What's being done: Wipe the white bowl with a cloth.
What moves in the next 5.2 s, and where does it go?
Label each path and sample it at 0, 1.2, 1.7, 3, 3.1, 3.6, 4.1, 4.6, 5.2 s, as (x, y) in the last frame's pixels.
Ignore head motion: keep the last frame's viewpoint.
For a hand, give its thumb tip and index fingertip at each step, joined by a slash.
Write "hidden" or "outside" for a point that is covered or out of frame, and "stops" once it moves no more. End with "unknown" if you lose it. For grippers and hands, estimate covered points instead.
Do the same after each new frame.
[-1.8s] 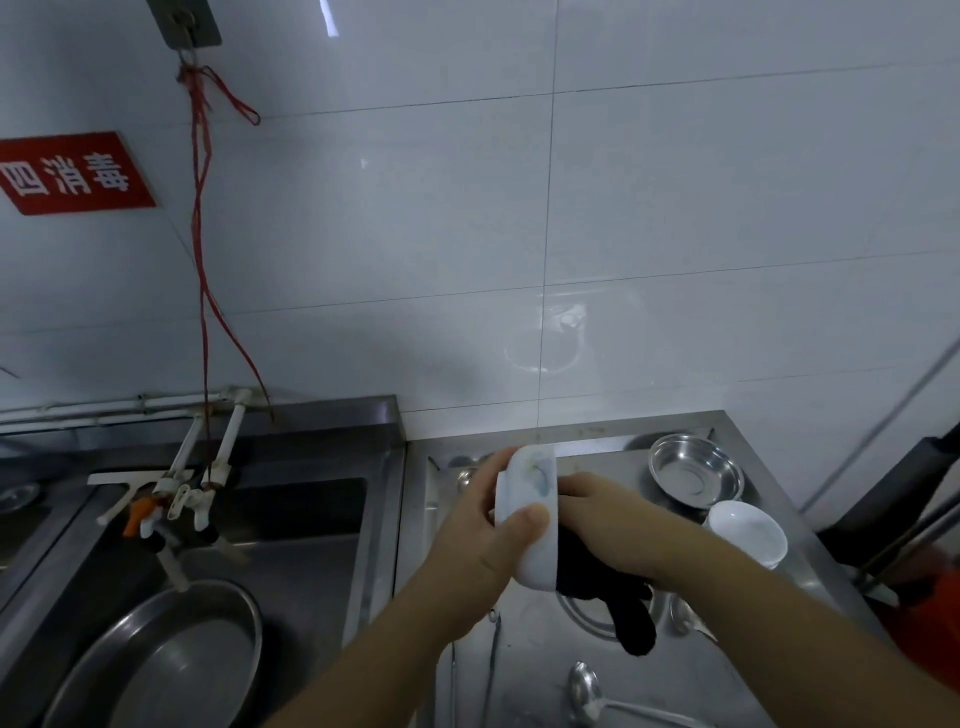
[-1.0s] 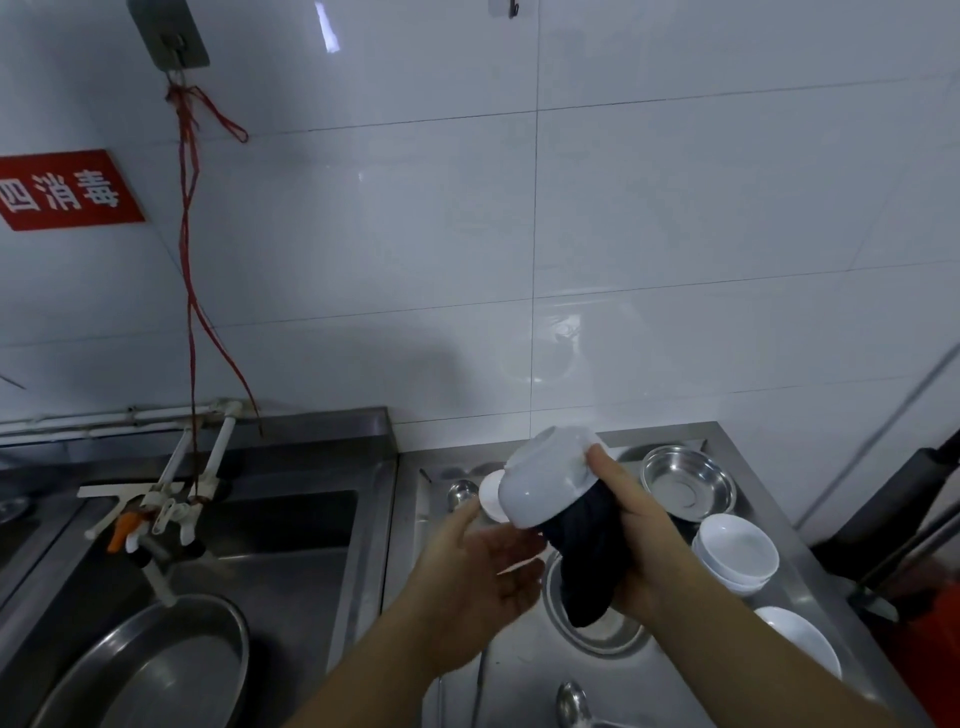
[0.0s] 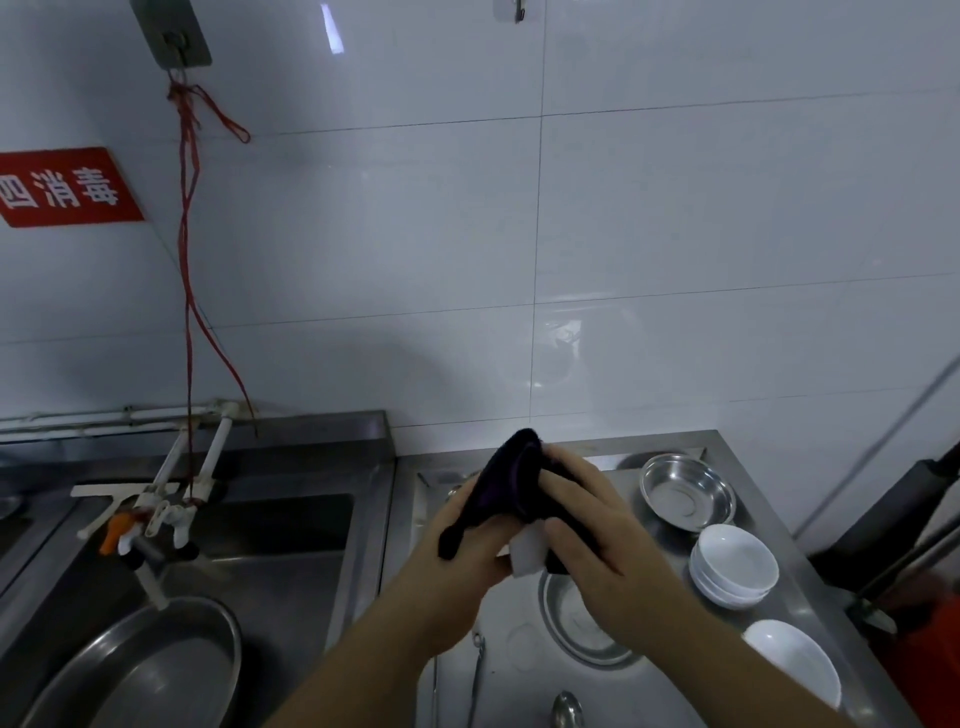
white bowl: (526, 546) (533, 486) (536, 479) (528, 498) (516, 494) (487, 518) (539, 580) (697, 600) (853, 646)
dark cloth: (507, 480) (577, 520) (566, 555) (558, 480) (552, 510) (531, 594) (567, 677) (781, 673) (952, 694)
left hand: (532, 500)/(533, 462) (538, 515)/(540, 443) (546, 492)/(546, 443) (541, 522)/(564, 505) (535, 526)/(553, 527) (500, 553)/(518, 559) (485, 571)/(508, 566) (635, 588)/(659, 584) (805, 619)/(834, 618)
right hand: (543, 518)/(518, 471) (568, 442)/(527, 468) (553, 473)/(518, 490) (566, 456)/(539, 453) (559, 461)/(532, 461) (503, 507)/(501, 527) (565, 566)/(542, 583) (755, 589)/(743, 586) (915, 647)/(920, 633)

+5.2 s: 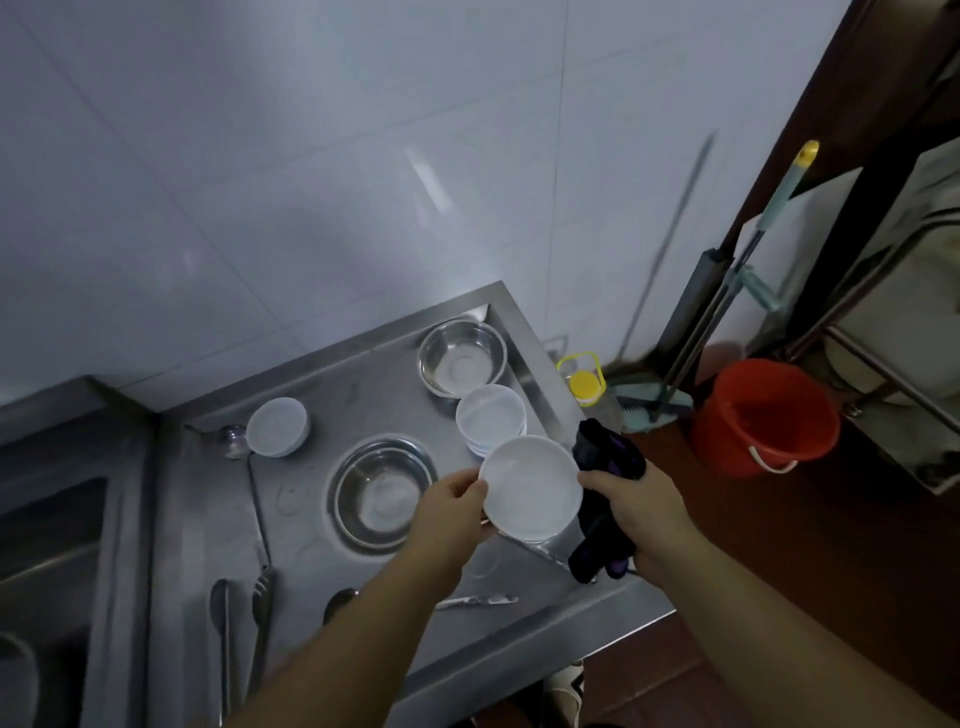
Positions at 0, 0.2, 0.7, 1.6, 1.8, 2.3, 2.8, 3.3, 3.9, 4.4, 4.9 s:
white bowl: (278, 426) (278, 426) (278, 426) (278, 426) (278, 426) (278, 426) (278, 426) (286, 426) (256, 484) (175, 562) (27, 582)
dark cloth: (603, 503) (606, 513) (595, 502) (585, 482) (522, 476) (368, 494) (308, 469) (324, 472) (267, 491) (148, 529) outside
left hand: (484, 481)/(502, 475) (495, 487)/(503, 475) (495, 492)/(502, 488) (464, 503)/(463, 498) (427, 522)/(425, 522) (293, 551)/(289, 538) (253, 485)/(252, 485) (268, 449)/(274, 455) (235, 503)/(238, 505) (140, 552)/(178, 541) outside/(55, 529)
right hand: (576, 473)/(591, 454) (586, 490)/(598, 473) (576, 502)/(596, 489) (575, 500)/(583, 493) (525, 504)/(522, 496) (380, 511)/(382, 491) (316, 476)/(320, 462) (322, 485)/(334, 468) (271, 473)/(262, 458) (138, 550)/(131, 506) outside

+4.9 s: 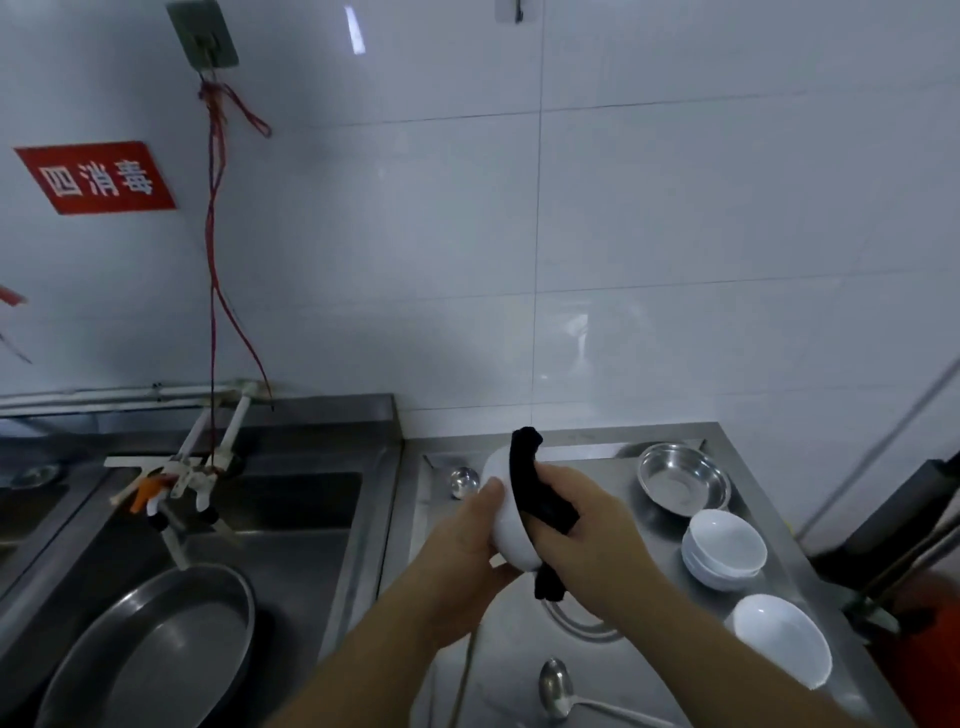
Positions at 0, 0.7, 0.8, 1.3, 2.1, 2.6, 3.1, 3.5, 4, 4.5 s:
white bowl: (507, 510) (363, 533) (355, 549) (330, 532) (337, 571) (360, 586) (380, 546) (356, 513) (335, 586) (342, 567)
dark cloth: (537, 498) (411, 606) (380, 619) (352, 562) (355, 618) (393, 656) (389, 631) (394, 654) (325, 519) (403, 551)
left hand: (501, 476)/(527, 481) (353, 514)/(392, 486) (343, 530)/(394, 502) (321, 527)/(392, 509) (327, 563)/(385, 522) (358, 614)/(385, 512) (348, 556)/(392, 590) (321, 497)/(345, 491) (342, 547)/(371, 523) (320, 563)/(354, 538)
right hand: (518, 510)/(509, 486) (366, 543)/(360, 561) (321, 565)/(318, 569) (346, 507)/(340, 500) (343, 550)/(327, 534) (378, 521)/(348, 560) (399, 529)/(392, 525) (390, 578)/(386, 592) (348, 560)/(332, 518) (395, 488)/(381, 500)

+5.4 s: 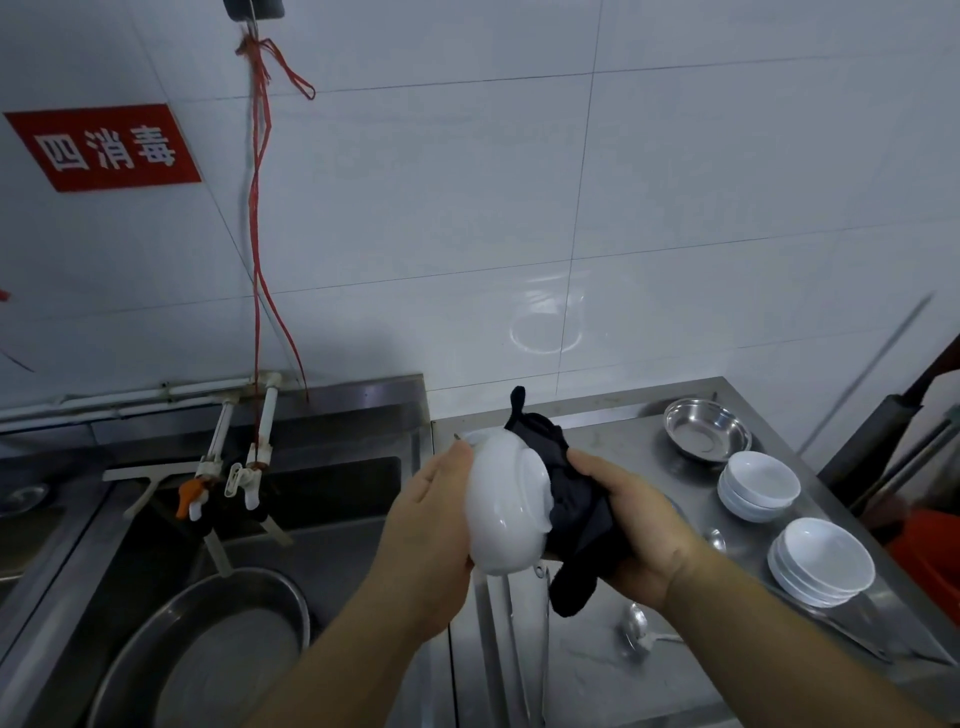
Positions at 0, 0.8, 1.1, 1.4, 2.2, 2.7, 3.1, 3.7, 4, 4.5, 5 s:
white bowl: (507, 500) (507, 464) (497, 454) (493, 456) (584, 494) (768, 539) (915, 590) (876, 551) (854, 548) (834, 545) (836, 544)
dark cloth: (573, 507) (558, 528) (540, 535) (528, 511) (649, 598) (918, 662) outside outside (941, 560) (924, 532) (922, 501)
left hand: (460, 445)/(483, 441) (485, 463)/(494, 442) (502, 475)/(513, 466) (507, 478)/(522, 470) (608, 541)/(605, 544) (706, 527)/(722, 539) (855, 581)/(844, 561) (835, 542)/(830, 529) (811, 542)/(807, 538) (795, 548)/(795, 542) (779, 554)/(765, 548)
right hand: (560, 456)/(524, 457) (556, 480)/(530, 484) (548, 483)/(525, 489) (531, 478)/(517, 440) (595, 490)/(595, 533) (824, 539)/(789, 578) outside (929, 559)/(934, 554) (905, 550)/(909, 543) (875, 540)/(882, 522) (892, 524)/(879, 514)

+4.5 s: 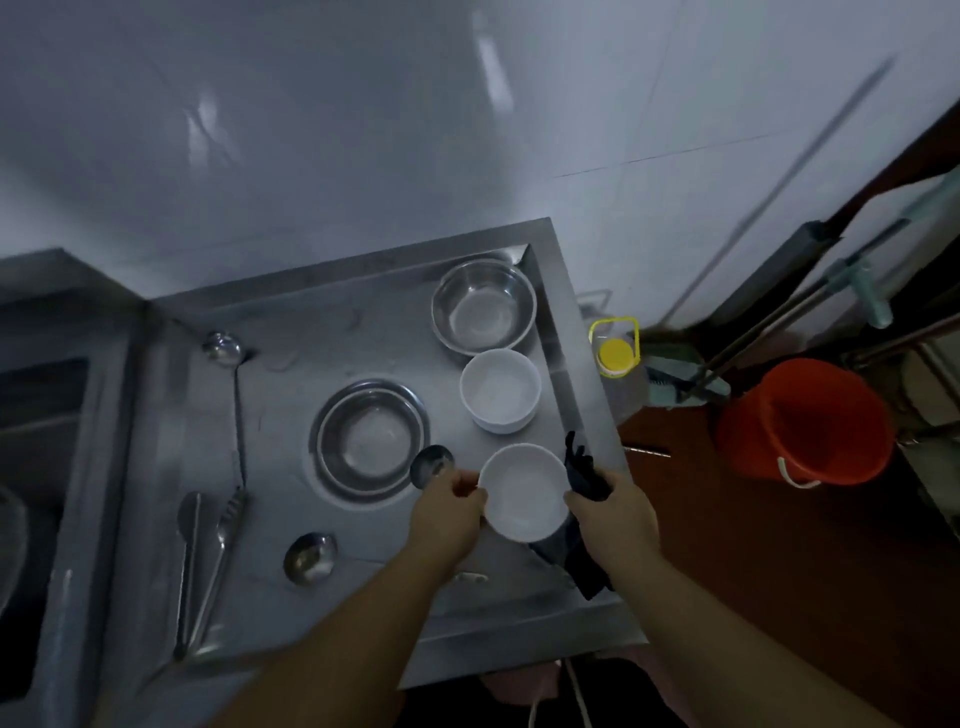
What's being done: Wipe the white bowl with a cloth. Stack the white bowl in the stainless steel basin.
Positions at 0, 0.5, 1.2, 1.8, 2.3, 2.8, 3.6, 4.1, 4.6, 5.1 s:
white bowl: (523, 491) (526, 490) (526, 490) (526, 490) (526, 490) (525, 491) (502, 421) (479, 259) (478, 278) (479, 267)
dark cloth: (585, 510) (580, 473) (374, 590) stops
stack of white bowls: (522, 494) (522, 494) (522, 494) (522, 494) (522, 494) (523, 496) (503, 427) (481, 275) (480, 289) (480, 276)
left hand: (481, 492)/(487, 482) (446, 506)/(445, 492) (315, 644)/(318, 612) (371, 579)/(380, 556) (473, 490)/(480, 506) (481, 476)/(488, 487) (443, 411)/(462, 413) (444, 245)/(455, 263) (447, 267)/(463, 279) (452, 254)/(463, 267)
right hand: (567, 489)/(578, 473) (566, 489)/(567, 470) (366, 622)/(374, 599) (453, 612)/(457, 576) (595, 482)/(586, 491) (554, 464)/(546, 472) (537, 383)/(518, 394) (511, 225)/(499, 254) (501, 254)/(489, 277) (502, 240)/(490, 263)

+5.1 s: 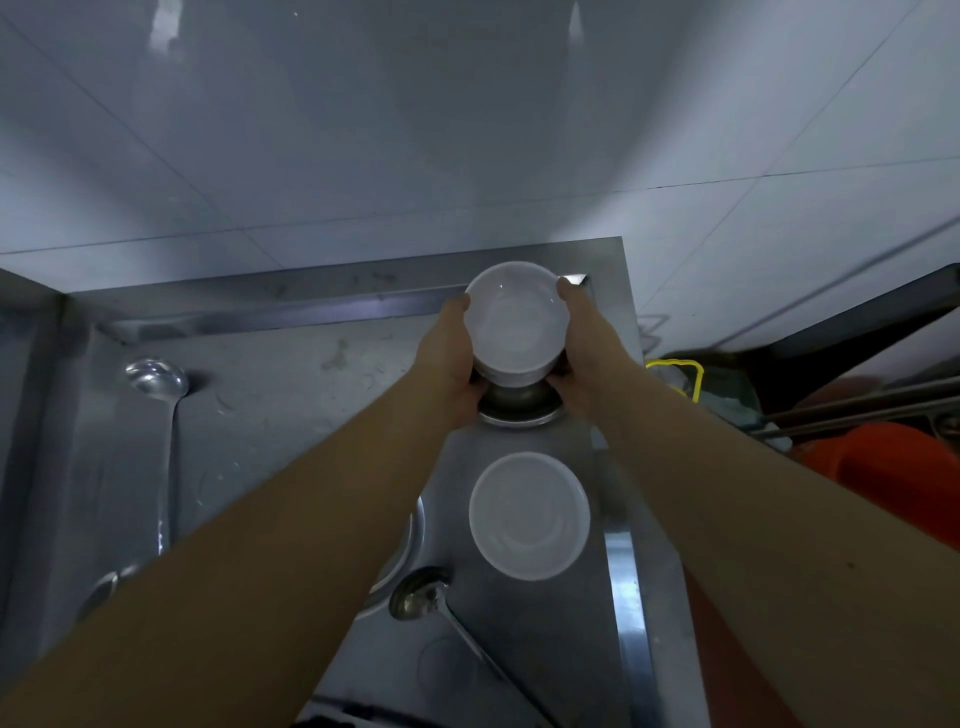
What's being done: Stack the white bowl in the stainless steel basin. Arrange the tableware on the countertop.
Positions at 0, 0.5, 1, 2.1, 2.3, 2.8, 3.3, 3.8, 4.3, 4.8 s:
stack of white bowls: (516, 329) (515, 356) stops
stack of white bowls: (528, 515) (528, 515) (530, 514) (520, 299) (521, 292) (520, 301) stops
steel ladle: (471, 641) (471, 641) (471, 641) (471, 641) (471, 641) (471, 641) (471, 641) (481, 627) (478, 618) (290, 631)
left hand: (479, 296)/(492, 311) (459, 423)/(464, 424) (471, 502)/(495, 512) (447, 268)/(471, 307) (448, 258)/(465, 298) (434, 351)/(447, 377) (425, 651)/(415, 628) outside outside outside
right hand: (555, 282)/(532, 305) (589, 406)/(572, 418) (577, 494)/(557, 495) (599, 254)/(567, 299) (599, 247)/(565, 302) (584, 363)/(574, 392) (511, 633)/(524, 626) (510, 709)/(523, 681) (500, 688)/(501, 670) (250, 714)/(247, 708)

